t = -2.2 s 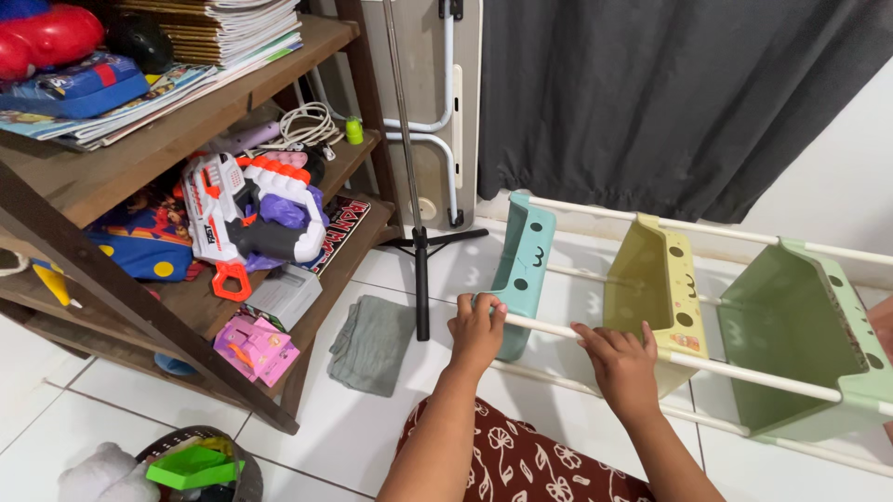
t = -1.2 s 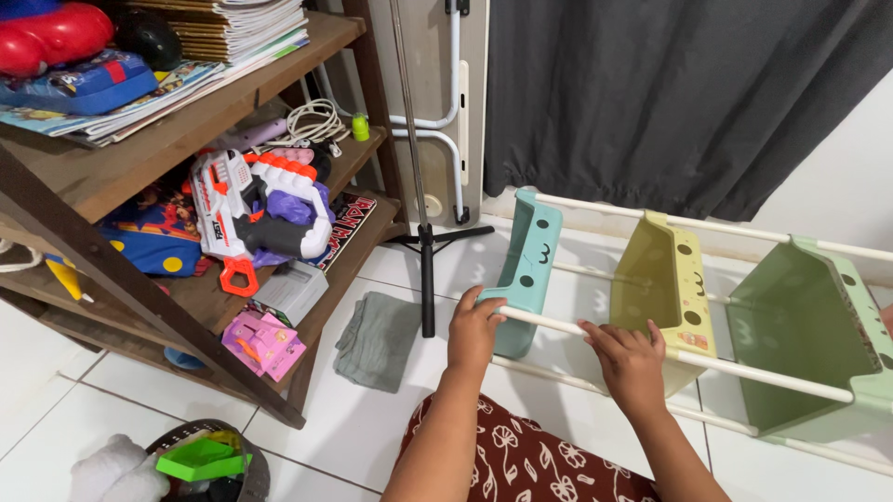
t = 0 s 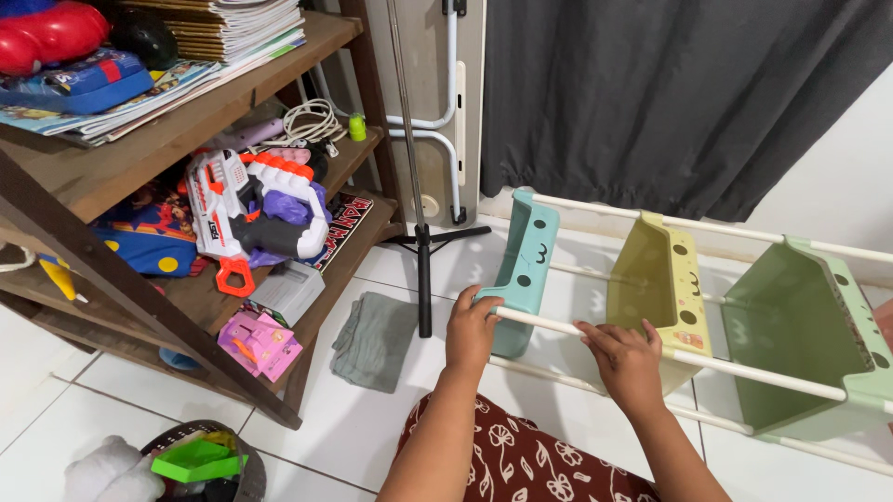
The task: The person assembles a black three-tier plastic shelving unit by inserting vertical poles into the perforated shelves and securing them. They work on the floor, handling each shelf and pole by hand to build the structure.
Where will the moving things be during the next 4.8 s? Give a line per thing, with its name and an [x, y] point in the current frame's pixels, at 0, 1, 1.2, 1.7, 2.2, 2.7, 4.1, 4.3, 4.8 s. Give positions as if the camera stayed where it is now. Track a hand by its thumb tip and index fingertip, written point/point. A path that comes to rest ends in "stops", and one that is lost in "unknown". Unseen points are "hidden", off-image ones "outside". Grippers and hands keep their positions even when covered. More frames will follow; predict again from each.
pastel four-tier trolley: [726, 321] [731, 321] [732, 320] [732, 320] [734, 320] [731, 319] [733, 303] stops
left hand: [496, 319]/[498, 300] [505, 319]/[503, 303] [505, 319]/[505, 303] [522, 328]/[516, 305] [539, 331]/[532, 303] [543, 325]/[537, 305] [553, 230]/[539, 220] [552, 232]/[539, 217] [491, 260]/[464, 245]
right hand: [585, 341]/[579, 326] [587, 340]/[582, 321] [587, 340]/[582, 321] [589, 339]/[581, 320] [607, 358]/[608, 322] [615, 352]/[622, 324] [598, 367]/[603, 349] [601, 363]/[604, 350] [611, 354]/[621, 342]

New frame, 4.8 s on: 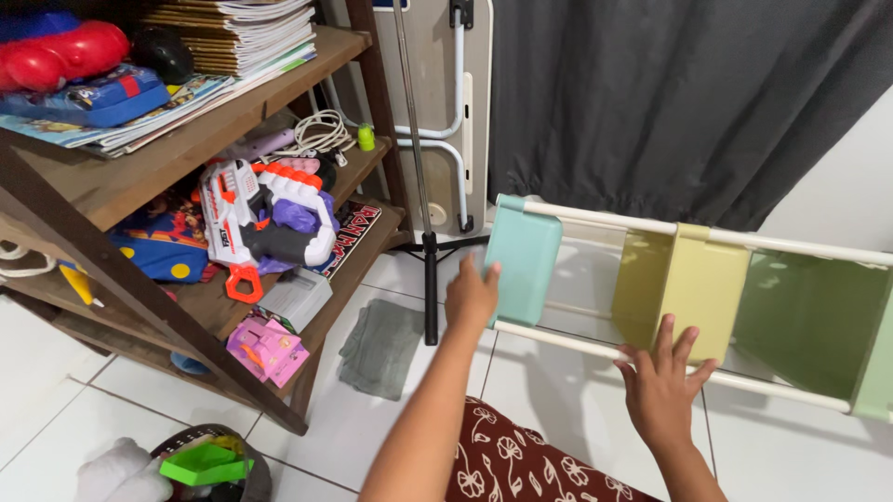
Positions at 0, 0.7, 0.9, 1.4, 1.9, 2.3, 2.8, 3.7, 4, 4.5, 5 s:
pastel four-tier trolley: [739, 310] [735, 307] [738, 310] [737, 318] [739, 318] [764, 312] [754, 307] [740, 299] [738, 297] [752, 299] [748, 294]
left hand: [497, 270]/[470, 255] [527, 317]/[471, 279] [531, 320]/[474, 275] [525, 314]/[482, 279] [505, 296]/[496, 275] [509, 282]/[505, 277] [511, 260]/[509, 261] [544, 260]/[518, 249] [537, 257]/[520, 240] [520, 214]/[503, 227] [521, 219]/[501, 234]
right hand: [618, 365]/[628, 353] [629, 357]/[637, 343] [630, 357]/[636, 343] [633, 350]/[644, 338] [636, 335]/[644, 323] [640, 327]/[647, 314] [639, 307]/[646, 294] [635, 292]/[640, 280] [632, 291]/[639, 277] [698, 267]/[747, 268] [700, 262]/[721, 290]

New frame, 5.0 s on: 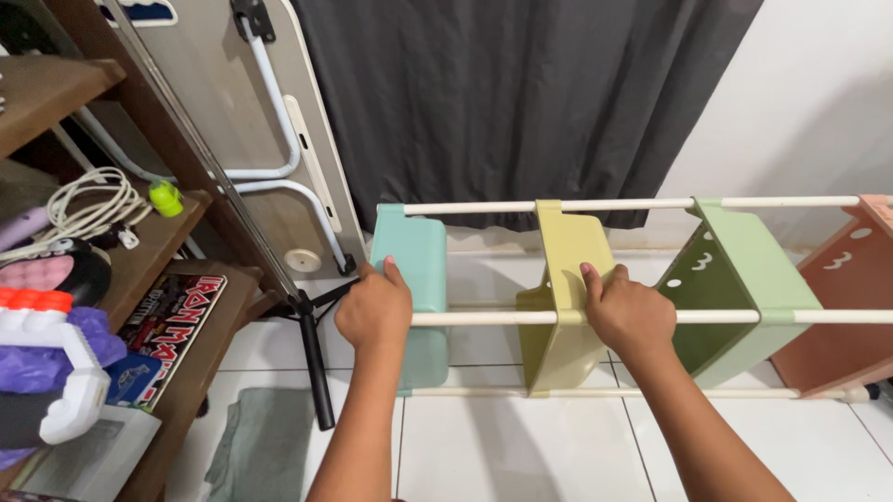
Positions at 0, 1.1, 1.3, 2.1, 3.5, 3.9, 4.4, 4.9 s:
pastel four-tier trolley: [642, 297] [739, 230] [841, 207] [877, 170] [636, 177] [658, 174] [639, 171] [635, 188]
right hand: [588, 269]/[616, 291] [747, 235]/[839, 109] [807, 173]/outside outside [783, 256]/[744, 252] outside outside outside

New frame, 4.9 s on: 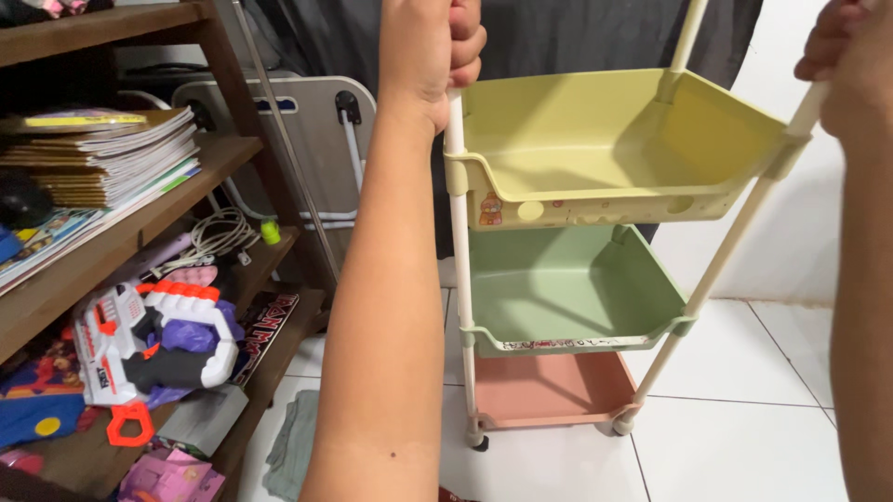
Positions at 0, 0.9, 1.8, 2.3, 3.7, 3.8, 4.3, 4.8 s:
pastel four-tier trolley: [586, 223] [578, 219] [604, 189] [558, 201] [492, 222] stops
left hand: outside/[435, 27] [480, 207]/[454, 215] [510, 162]/[493, 167] [454, 177]/[443, 175] [883, 413]/[892, 397] [875, 420]/[882, 405] [788, 463]/[789, 455] [863, 382]/[860, 359]
right hand: [857, 5]/[857, 28] [684, 209]/[693, 236] [728, 178]/[726, 209] [677, 195]/[668, 220] outside outside outside outside

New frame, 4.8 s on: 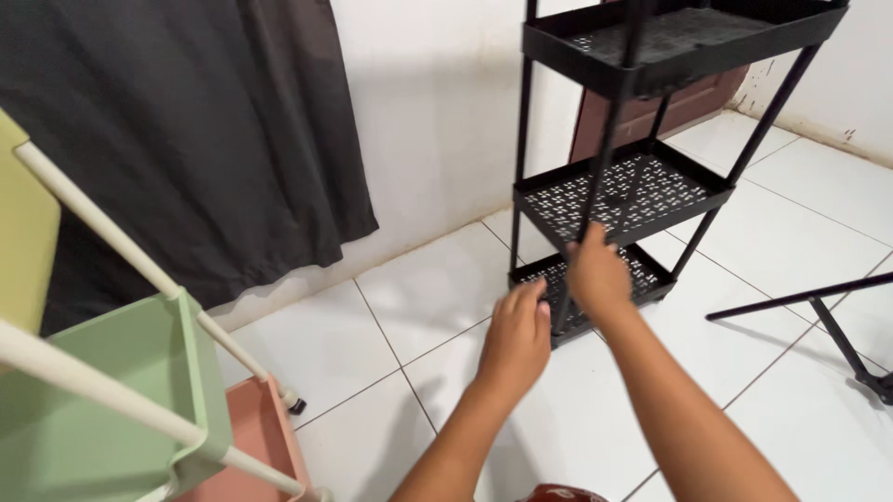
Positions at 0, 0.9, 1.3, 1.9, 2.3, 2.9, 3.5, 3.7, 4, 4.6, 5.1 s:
black perforated shelving unit: [624, 192] [590, 234] [533, 253] [539, 255] [538, 258] [538, 258] [545, 255] stops
small black hook: hidden [575, 103] [575, 103] [494, 134] [506, 135] [514, 126] [552, 255] [554, 287] [553, 296] hidden hidden
left hand: [546, 308]/[541, 284] [487, 249]/[480, 235] [429, 275]/[421, 260] [495, 163]/[485, 93] [507, 160]/[491, 104] [520, 149]/[495, 94] [544, 285]/[539, 237] [547, 313]/[547, 263] [527, 263]/[530, 228] [493, 147]/[473, 88] [474, 157]/[458, 94]
right hand: [571, 246]/[591, 238] [488, 293]/[491, 271] [498, 280]/[500, 279] [507, 282]/[510, 289] [505, 283]/[510, 291] [508, 283]/[512, 291] [581, 259]/[548, 241] [565, 262]/[526, 244] [550, 258]/[526, 250] [497, 271]/[491, 272] [496, 272]/[492, 274]

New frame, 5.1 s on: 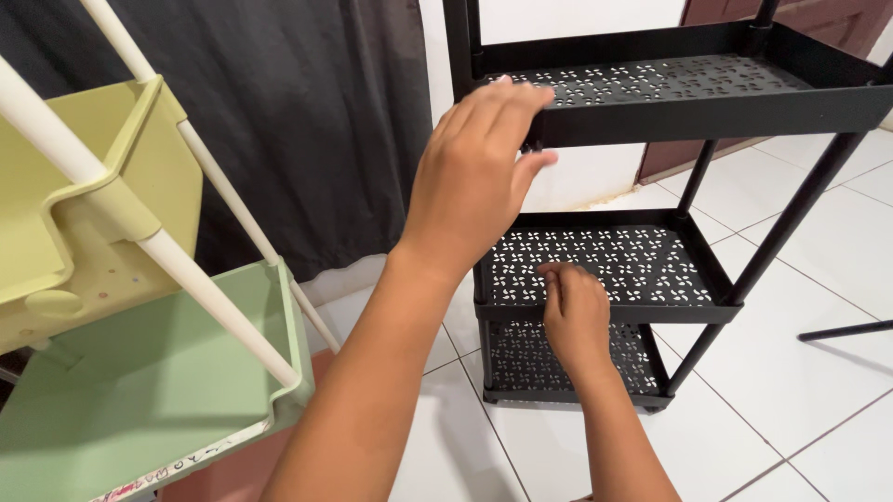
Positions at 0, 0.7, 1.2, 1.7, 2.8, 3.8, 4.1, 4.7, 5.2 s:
pastel four-tier trolley: [120, 312] [120, 312] [120, 312] [120, 312] [120, 312] [120, 312] [120, 312] [131, 289] [167, 241]
pair of small black hooks: [533, 132] [541, 89] [595, 285] [585, 292] [574, 296] hidden hidden hidden hidden
pair of small black hooks: [506, 137] [506, 137] [506, 137] [511, 139] [508, 128] [320, 401] [193, 410] hidden hidden
left hand: [552, 151]/[546, 86] [558, 116]/[548, 41] [573, 304]/[595, 254] [504, 149]/[520, 85] [499, 138]/[511, 78] [337, 413]/[319, 365] [198, 417]/[188, 381] [173, 427]/[170, 433] [221, 393]/[216, 389]
right hand: [551, 273]/[545, 274] [553, 273]/[546, 273] [595, 262]/[563, 264] [587, 264]/[573, 264] [579, 267]/[566, 271] [397, 349]/[407, 383] [189, 410]/[214, 409] [207, 380]/[232, 371] [197, 341]/[215, 341]

